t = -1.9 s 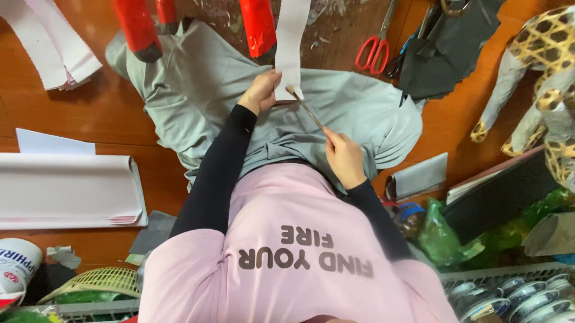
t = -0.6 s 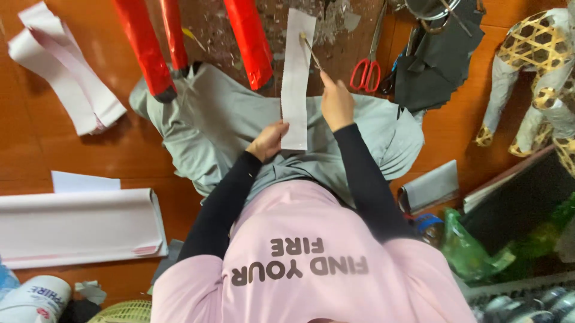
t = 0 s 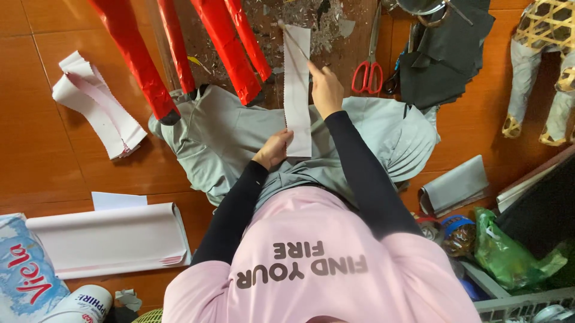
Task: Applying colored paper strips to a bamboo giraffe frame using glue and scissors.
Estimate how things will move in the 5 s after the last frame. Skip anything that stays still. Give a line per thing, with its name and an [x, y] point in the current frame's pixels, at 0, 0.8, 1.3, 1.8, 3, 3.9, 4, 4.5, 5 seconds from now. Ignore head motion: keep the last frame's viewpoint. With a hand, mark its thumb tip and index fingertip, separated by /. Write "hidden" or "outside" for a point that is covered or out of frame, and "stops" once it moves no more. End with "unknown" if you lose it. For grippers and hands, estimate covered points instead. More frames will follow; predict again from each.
long red-and-white paper strip: [297, 91] [300, 89] [299, 91] [299, 89] [337, 75] [315, 58] [311, 59] [316, 28] outside
glue brush: [297, 46] [311, 41] [312, 50] [325, 66] outside stops
left hand: [293, 131]/[299, 129] [293, 130]/[301, 129] [293, 132]/[300, 130] [293, 130]/[300, 129] [291, 83]/[311, 81] [246, 96]/[282, 81] [253, 68]/[306, 76] outside [273, 5]/outside
right hand: [316, 77]/[308, 60] [327, 77]/[325, 61] [328, 80]/[324, 66] [340, 89]/[339, 77] [373, 92]/[372, 76] [331, 56]/[319, 35] [328, 65]/[317, 43] [367, 41]/[348, 22] outside

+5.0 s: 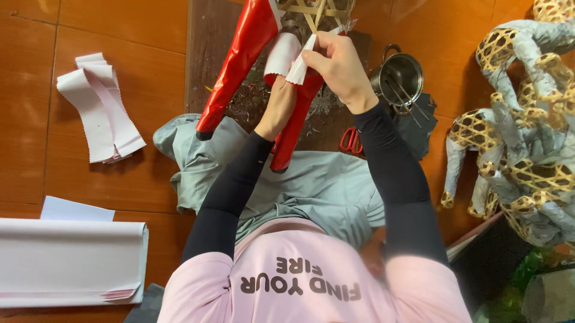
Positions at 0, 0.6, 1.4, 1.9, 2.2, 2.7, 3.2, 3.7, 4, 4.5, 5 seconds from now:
long red-and-white paper strip: [289, 58] [285, 58] [280, 64] [279, 55] [319, 57] [305, 47] [297, 45] [299, 44] [297, 44] hidden hidden
bamboo giraffe frame with red legs: [287, 31] [287, 31] [287, 31] [277, 40] [290, 42] [284, 36] [275, 37] [275, 38] [273, 38] [269, 40] [274, 39]
left hand: [295, 74]/[306, 66] [277, 67]/[290, 60] [271, 69]/[282, 61] [288, 67]/[291, 80] [303, 83]/[315, 49] [303, 84]/[298, 38] [303, 78]/[290, 39] [297, 81]/[283, 41] [300, 79]/[285, 39] [304, 108]/[275, 69] [226, 127]/[235, 122]
right hand: [306, 55]/[304, 58] [307, 77]/[300, 68] [290, 90]/[305, 78] [326, 79]/[322, 66] [311, 79]/[329, 55] [314, 48]/[306, 48] [304, 40]/[301, 41] [315, 44]/[317, 23] [316, 32]/[311, 15] [272, 36]/[305, 8] [309, 81]/[345, 53]

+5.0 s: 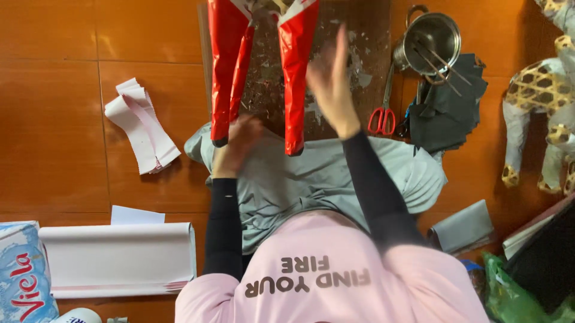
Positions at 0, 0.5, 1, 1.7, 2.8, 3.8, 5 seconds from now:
bamboo giraffe frame with red legs: [263, 27] [235, 26] [235, 22] [236, 24] [234, 19] [236, 25] [207, 22]
left hand: [235, 124]/[245, 116] [218, 118]/[211, 94] [210, 119]/[212, 98] [204, 128]/[224, 124] [297, 114]/[279, 83] [282, 121]/[262, 95] [77, 119]/[68, 115]
right hand: [305, 67]/[346, 27] [280, 134]/[285, 81] [258, 64]/[296, 20] [298, 76]/[290, 58] outside/[280, 11] unknown

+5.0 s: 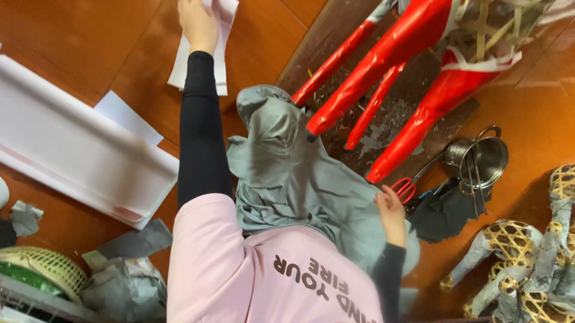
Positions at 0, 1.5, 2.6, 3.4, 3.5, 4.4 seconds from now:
red-handled scissors: [413, 179] [413, 179] [413, 179] [413, 179] [413, 179] [417, 268]
pale pink paper strip with red backing: hidden [314, 182] [412, 241] [383, 245] [376, 257] [400, 219]
left hand: [205, 9]/outside [302, 191]/[319, 193] [411, 236]/[416, 224] [412, 221]/[420, 223] [410, 240]/[416, 239] [402, 217]/[409, 201]
right hand: [380, 197]/[383, 186] [359, 248]/[361, 221] [431, 250]/[432, 253] [381, 224]/[381, 207] [415, 205]/[419, 198] [420, 304]/[411, 271]

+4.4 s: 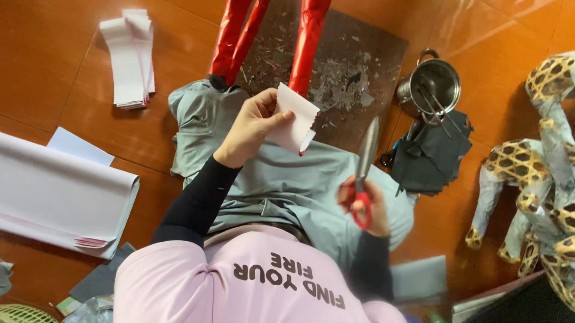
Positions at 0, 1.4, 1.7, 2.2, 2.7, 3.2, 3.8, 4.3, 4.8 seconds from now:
red-handled scissors: [362, 179] [369, 162] [391, 168] [312, 213] [346, 208] [341, 209] [337, 199] [350, 179] [392, 141]
pale pink paper strip with red backing: [293, 119] [316, 173] [341, 151] [327, 170] [304, 158] [289, 151] [295, 166] [298, 163] [298, 168]
left hand: [289, 113]/[294, 101] [316, 170]/[327, 157] [324, 160]/[334, 164] [338, 154]/[348, 150] [316, 146]/[326, 148] [300, 143]/[310, 142] [292, 169]/[298, 173] [298, 165]/[307, 166] [314, 158]/[320, 165]
right hand: [359, 199]/[349, 179] [337, 180]/[351, 159] [359, 176]/[375, 165] [317, 221]/[314, 205] [337, 233]/[331, 203] [334, 232]/[326, 208] [361, 224]/[318, 204] [356, 188]/[336, 179] [372, 151]/[380, 150]

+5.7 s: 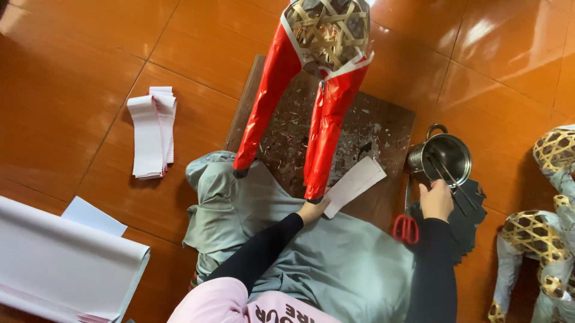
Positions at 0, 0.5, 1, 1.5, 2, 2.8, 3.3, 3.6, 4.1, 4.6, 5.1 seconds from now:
glue brush: [446, 184] [442, 181] [450, 177] [441, 182] [376, 162] [382, 228] [384, 170] [395, 179] [409, 180] [467, 188] [467, 188]
pale pink paper strip with red backing: [354, 187] [350, 192] [336, 181] [333, 184] [339, 182] [339, 185] [339, 185] [335, 187] [338, 186] [343, 191] [363, 209]
left hand: [331, 199]/[332, 190] [326, 200]/[326, 198] [317, 191]/[317, 193] [319, 199]/[320, 199] [328, 199]/[327, 199] [326, 207]/[329, 206] [325, 204]/[327, 207] [323, 208]/[325, 210] [327, 208]/[332, 209] [332, 207]/[334, 205] [314, 171]/[331, 175]
right hand: [421, 183]/[435, 183] [427, 186]/[437, 180] [443, 188]/[446, 185] [418, 215]/[415, 206] [364, 198]/[361, 184] [366, 270]/[366, 257] [355, 199]/[357, 184] [364, 205]/[365, 190] [382, 204]/[383, 194] [409, 207]/[406, 202] [379, 219]/[381, 215]

